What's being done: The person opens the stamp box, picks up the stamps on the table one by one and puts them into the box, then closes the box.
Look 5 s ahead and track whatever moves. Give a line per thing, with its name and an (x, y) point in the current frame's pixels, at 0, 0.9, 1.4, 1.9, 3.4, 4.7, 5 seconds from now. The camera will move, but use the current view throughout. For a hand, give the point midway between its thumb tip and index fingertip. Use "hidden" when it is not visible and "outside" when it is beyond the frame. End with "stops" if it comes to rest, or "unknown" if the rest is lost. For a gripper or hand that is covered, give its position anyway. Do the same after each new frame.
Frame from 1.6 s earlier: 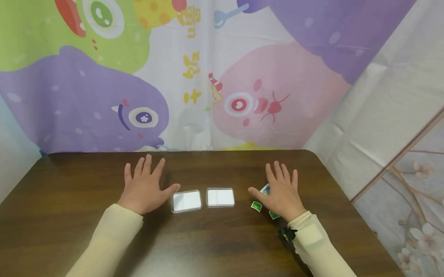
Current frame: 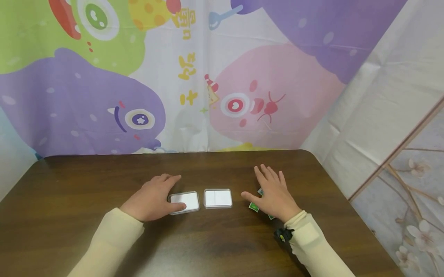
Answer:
white stamp box base: (185, 201) (186, 203) (175, 196) (165, 194) (169, 193) (150, 191) (150, 191)
clear plastic box lid: (185, 200) (186, 202) (175, 196) (165, 193) (169, 193) (150, 190) (150, 190)
left hand: (183, 187) (184, 202) (171, 196) (163, 190) (174, 190) (201, 199) (201, 198)

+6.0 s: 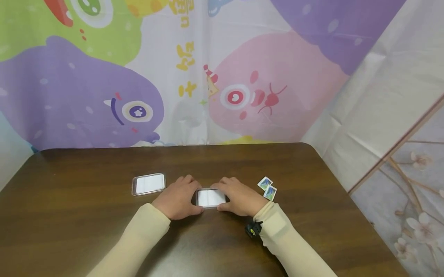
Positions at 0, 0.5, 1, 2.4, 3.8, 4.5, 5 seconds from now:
clear plastic box lid: (211, 198) (211, 198) (211, 197) (220, 181) (227, 173) (229, 168) (229, 168)
right hand: (212, 195) (212, 194) (212, 194) (224, 186) (229, 174) (233, 169) (222, 183)

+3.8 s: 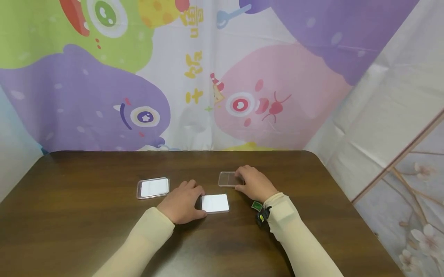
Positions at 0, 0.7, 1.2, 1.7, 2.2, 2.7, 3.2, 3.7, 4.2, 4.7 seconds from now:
white stamp box base: (153, 188) (153, 188) (153, 188) (153, 188) (153, 188) (153, 188) (153, 188) (160, 186) (158, 187) (179, 202)
clear plastic box lid: (153, 187) (153, 187) (153, 187) (153, 187) (153, 187) (153, 187) (153, 187) (160, 186) (158, 186) (179, 201)
white stamp box base: (215, 203) (214, 202) (214, 203) (215, 202) (218, 203) (221, 202) (225, 198) (221, 193) stops
left hand: (203, 202) (203, 202) (203, 202) (203, 202) (204, 202) (204, 201) (205, 200) (167, 185) (160, 187) (181, 201)
right hand: (233, 180) (236, 175) (225, 189) (219, 198) (222, 200) (225, 199) (231, 195) (230, 184) stops

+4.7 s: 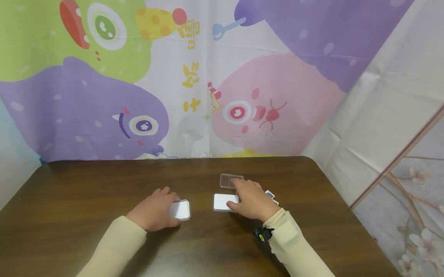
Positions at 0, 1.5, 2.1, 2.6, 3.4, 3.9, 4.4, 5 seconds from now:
white stamp box base: (178, 210) (193, 218) stops
clear plastic box lid: (178, 209) (194, 216) (205, 192) (205, 189) (203, 188) (198, 179) stops
left hand: (180, 210) (189, 216) stops
right hand: (227, 190) (199, 211) (211, 190) (210, 188) (208, 185) (203, 177) (200, 174) (229, 185)

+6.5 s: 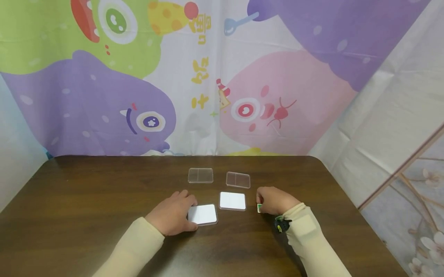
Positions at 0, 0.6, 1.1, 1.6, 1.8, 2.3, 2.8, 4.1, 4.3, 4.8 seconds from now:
green postage stamp: (259, 208) (257, 197) (254, 196) (253, 191) (253, 192) (251, 196) (252, 195) (211, 213) stops
right hand: (257, 204) (253, 195) (251, 192) (248, 189) (249, 190) (250, 190) (250, 189) (208, 207) stops

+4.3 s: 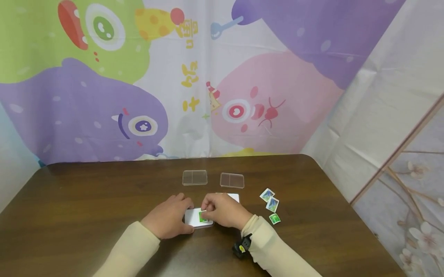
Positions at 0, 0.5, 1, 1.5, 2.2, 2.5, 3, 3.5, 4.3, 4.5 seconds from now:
green postage stamp: (275, 219) (275, 219) (275, 219) (275, 219) (275, 219) (275, 219) (256, 218) (249, 209) (247, 207) (247, 204)
right hand: (202, 210) (204, 209) (202, 209) (208, 203) (236, 195) (261, 201) (248, 203) (248, 209) (245, 205) (243, 203)

